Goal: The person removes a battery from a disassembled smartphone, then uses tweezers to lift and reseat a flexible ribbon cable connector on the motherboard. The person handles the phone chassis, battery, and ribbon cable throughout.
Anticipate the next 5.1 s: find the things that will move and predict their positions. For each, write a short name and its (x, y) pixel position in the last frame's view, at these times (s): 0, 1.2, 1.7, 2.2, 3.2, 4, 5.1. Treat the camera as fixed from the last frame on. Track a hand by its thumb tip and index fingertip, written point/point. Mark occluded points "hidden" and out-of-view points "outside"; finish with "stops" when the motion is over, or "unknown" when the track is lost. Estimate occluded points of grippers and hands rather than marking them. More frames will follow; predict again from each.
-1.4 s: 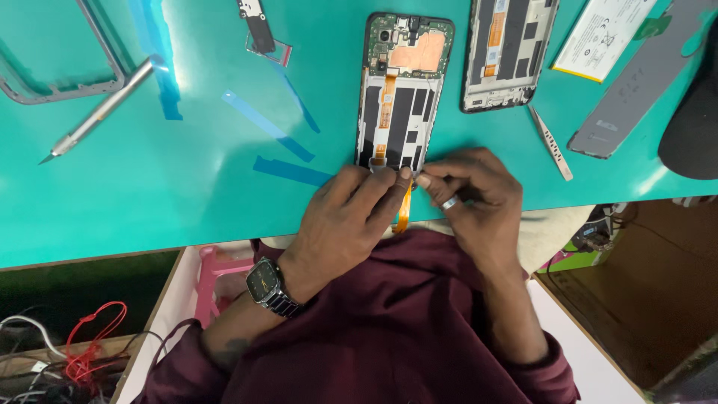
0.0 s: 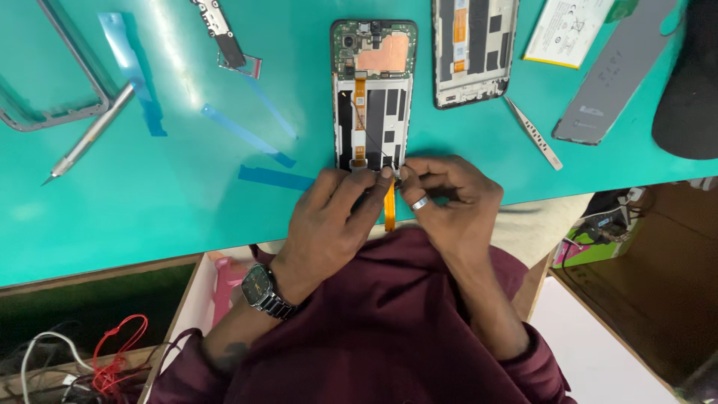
right hand: (405, 173)/(411, 161) (411, 178)/(412, 166) (411, 182)/(416, 162) (412, 182)/(443, 152) (410, 155)/(418, 146) (403, 143)/(423, 153) (407, 178)/(420, 173)

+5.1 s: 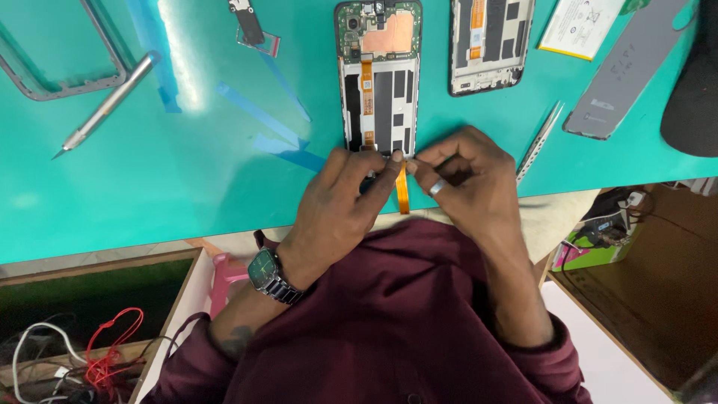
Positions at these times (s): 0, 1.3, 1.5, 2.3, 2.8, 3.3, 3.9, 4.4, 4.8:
open phone chassis with green motherboard: (378, 88) (387, 142) (449, 267) outside outside outside outside outside outside
orange flex ribbon cable: (403, 191) (425, 244) (500, 300) (605, 366) (610, 386) (594, 393) (600, 401) outside outside
left hand: (376, 185)/(399, 156) (397, 220)/(423, 193) (438, 282)/(474, 242) (520, 391)/(552, 347) outside/(539, 371) outside outside outside outside
right hand: (416, 166)/(428, 162) (437, 199)/(444, 175) (486, 261)/(503, 221) (517, 350)/(543, 325) (523, 371)/(539, 352) (513, 384)/(530, 361) (511, 389)/(532, 364) (508, 393)/(522, 377) (504, 396)/(518, 382)

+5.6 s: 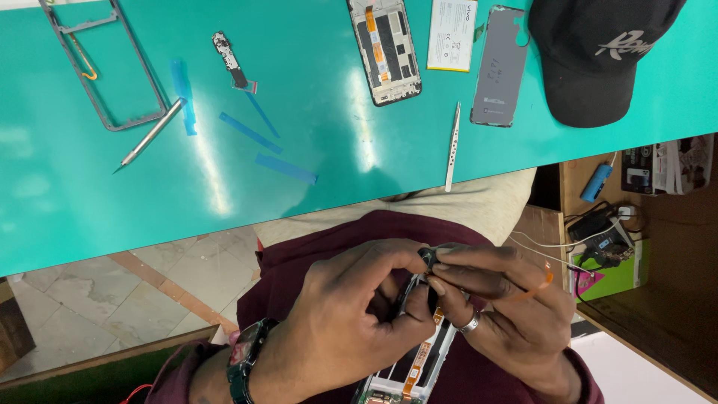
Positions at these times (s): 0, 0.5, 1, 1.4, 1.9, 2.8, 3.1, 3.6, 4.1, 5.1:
open phone chassis with green motherboard: (413, 347) (413, 347) (416, 348) (414, 344) (412, 347) (412, 346) (419, 346) (342, 173) (347, 165) (353, 206)
orange flex ribbon cable: (532, 293) (536, 301) (554, 299) (556, 307) (548, 319) (498, 257) (531, 260) (420, 149) stops
left hand: (425, 296)/(415, 263) (416, 290)/(417, 262) (417, 297)/(412, 270) (421, 275)/(418, 262) (421, 287)/(429, 251) (422, 266)/(408, 253) (427, 265)/(418, 248) (338, 142)/(336, 125) (333, 156)/(331, 140) (339, 183)/(340, 132)
right hand: (433, 279)/(445, 257) (435, 281)/(450, 268) (436, 289)/(451, 267) (440, 287)/(451, 268) (436, 290)/(445, 272) (430, 276)/(432, 239) (445, 283)/(439, 260) (361, 139)/(358, 121) (364, 148)/(355, 127) (364, 172)/(371, 155)

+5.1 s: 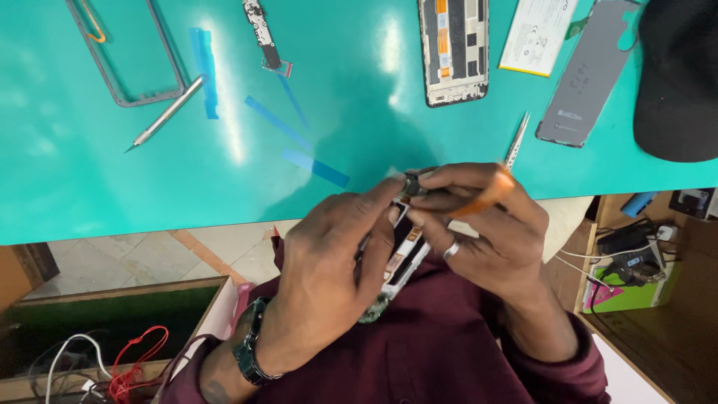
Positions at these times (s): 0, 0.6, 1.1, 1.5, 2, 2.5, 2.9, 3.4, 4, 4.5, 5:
open phone chassis with green motherboard: (395, 256) (415, 237) (401, 267) (385, 269) (398, 285) (402, 306) (401, 307) (396, 323) (388, 338) (384, 341) (388, 344)
orange flex ribbon cable: (485, 200) (478, 204) (473, 208) (501, 159) (491, 141) stops
left hand: (383, 227)/(395, 176) (400, 236)/(410, 188) (395, 236)/(403, 189) (377, 229)/(385, 183) (393, 245)/(405, 197) (403, 263)/(410, 209) (404, 266)/(405, 220) (396, 279)/(386, 261) (393, 291)/(383, 279) (389, 292)/(378, 279) (399, 298)/(377, 282)
right hand: (411, 207)/(423, 193) (419, 216)/(426, 198) (417, 222)/(424, 207) (472, 171)/(483, 154) (437, 231)/(432, 197) (436, 235)/(428, 211) (450, 241)/(442, 222) (447, 263)/(437, 244) (440, 298)/(433, 255) (434, 294)/(426, 263) (438, 306)/(427, 267)

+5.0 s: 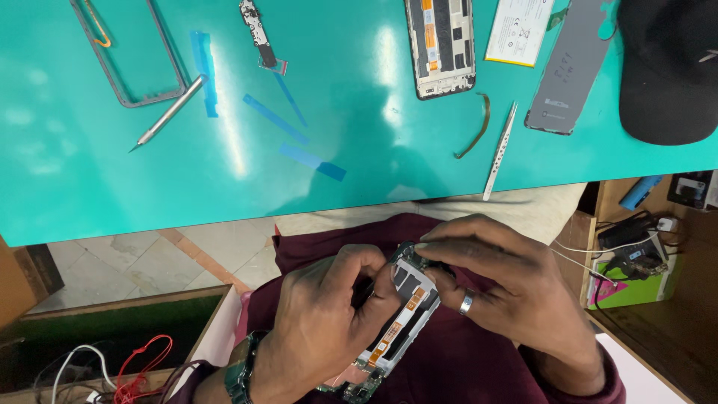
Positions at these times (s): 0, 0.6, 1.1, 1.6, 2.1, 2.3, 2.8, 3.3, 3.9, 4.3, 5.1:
open phone chassis with green motherboard: (388, 323) (395, 329) (397, 333) (403, 335) (404, 338) (402, 334) (403, 334) (381, 337) (379, 339) (383, 347) (384, 344)
left hand: (397, 279)/(376, 264) (398, 279)/(379, 275) (401, 278)/(382, 279) (405, 281)/(386, 280) (408, 283)/(393, 278) (402, 281)/(387, 277) (403, 282)/(388, 276) (397, 285)/(418, 238) (389, 291)/(409, 249) (401, 299)/(419, 261) (392, 300)/(419, 250)
right hand: (437, 287)/(424, 248) (423, 292)/(422, 251) (423, 288)/(426, 249) (434, 279)/(428, 241) (431, 284)/(424, 252) (442, 278)/(430, 241) (437, 280)/(425, 250) (430, 286)/(422, 252) (429, 292)/(435, 273) (425, 292)/(429, 269) (434, 294)/(435, 270)

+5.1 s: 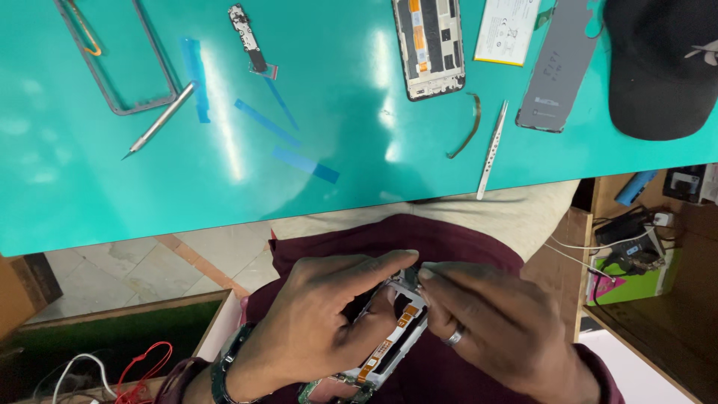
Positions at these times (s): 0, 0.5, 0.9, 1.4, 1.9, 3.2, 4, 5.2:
left hand: (386, 302)/(412, 251) (384, 304)/(407, 249) (390, 305)/(404, 244) (392, 307)/(404, 243) (366, 297)/(409, 245) (366, 308)/(414, 253) (370, 308)/(413, 254) (386, 301)/(411, 263)
right hand: (429, 294)/(429, 270) (421, 291)/(433, 272) (425, 286)/(430, 262) (437, 282)/(449, 267) (448, 288)/(458, 265) (433, 293)/(434, 273) (423, 293)/(432, 274) (420, 313)/(419, 278)

